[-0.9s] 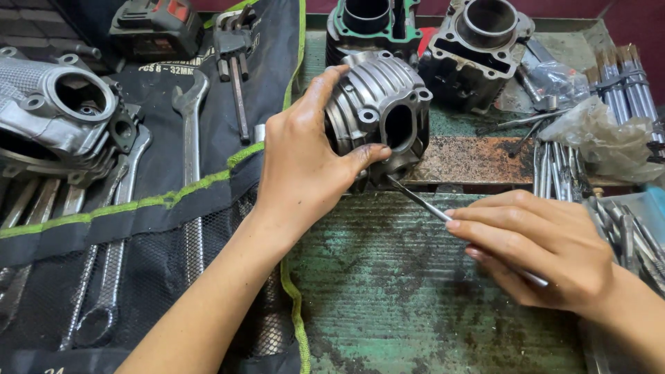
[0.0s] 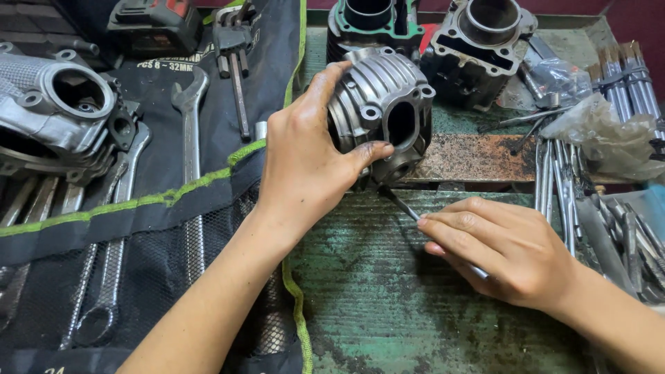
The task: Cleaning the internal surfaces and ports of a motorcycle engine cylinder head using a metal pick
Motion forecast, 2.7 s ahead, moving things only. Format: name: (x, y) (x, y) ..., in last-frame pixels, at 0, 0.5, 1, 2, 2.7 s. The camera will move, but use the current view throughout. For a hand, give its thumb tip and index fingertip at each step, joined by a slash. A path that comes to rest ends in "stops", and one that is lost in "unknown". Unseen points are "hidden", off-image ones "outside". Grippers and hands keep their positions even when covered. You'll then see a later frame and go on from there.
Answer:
thin metal-handled cleaning brush: (428, 226) (424, 230) (432, 217) (469, 203) (457, 178)
left hand: (392, 151)/(349, 63) (393, 148)/(348, 62) (367, 120)/(348, 63) (365, 110)/(348, 69) (356, 107)/(349, 62)
right hand: (429, 248)/(425, 227) (429, 252)/(418, 232) (474, 260)/(426, 221) (489, 233)/(471, 206) (480, 208)/(452, 187)

